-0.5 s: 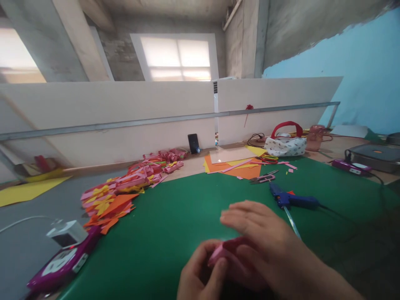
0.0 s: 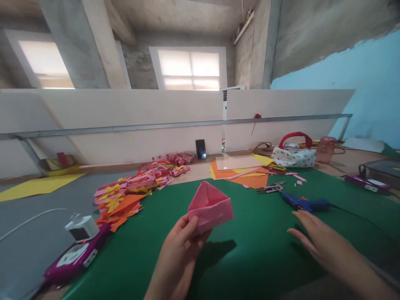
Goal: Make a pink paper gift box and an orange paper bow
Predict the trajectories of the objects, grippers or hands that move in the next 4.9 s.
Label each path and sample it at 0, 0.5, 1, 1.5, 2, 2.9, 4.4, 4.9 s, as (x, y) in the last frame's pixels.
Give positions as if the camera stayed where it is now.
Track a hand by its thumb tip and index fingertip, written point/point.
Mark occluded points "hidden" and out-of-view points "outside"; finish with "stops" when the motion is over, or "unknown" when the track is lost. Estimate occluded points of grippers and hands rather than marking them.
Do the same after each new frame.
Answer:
pink paper gift box: (211, 208) (204, 181) (206, 191) (205, 195) (205, 202) (205, 194) stops
left hand: (199, 215)/(201, 211) (198, 186)/(199, 182) (205, 200)/(203, 207) (204, 202)/(204, 204) (203, 199)/(207, 200) (201, 190)/(204, 191) (201, 190)/(202, 190) (205, 191)/(206, 193)
right hand: (287, 228)/(285, 215) (206, 189)/(204, 188) (204, 199)/(207, 206) (210, 194)/(209, 193) (212, 196)/(210, 200) (217, 194)/(206, 190) (209, 190)/(208, 187) (207, 191)/(207, 193)

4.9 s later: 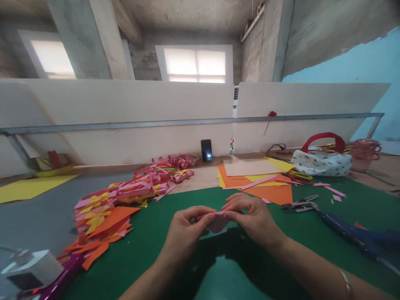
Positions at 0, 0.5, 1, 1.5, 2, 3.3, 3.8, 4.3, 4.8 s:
pink paper gift box: (217, 222) (219, 227) (216, 218) (213, 212) (223, 217) (221, 237) (221, 252) (223, 254) (225, 259)
left hand: (219, 214)/(220, 216) (219, 218)/(219, 220) (211, 209)/(213, 215) (217, 221)/(213, 203) (212, 227)/(214, 197) (206, 233)/(212, 228) (214, 238)/(207, 229) (215, 235)/(209, 231) (217, 240)/(210, 228)
right hand: (222, 213)/(221, 216) (220, 216)/(220, 223) (230, 206)/(228, 213) (226, 219)/(219, 200) (225, 207)/(225, 214) (235, 228)/(231, 225) (230, 234)/(227, 230) (233, 233)/(220, 231) (224, 235)/(212, 231)

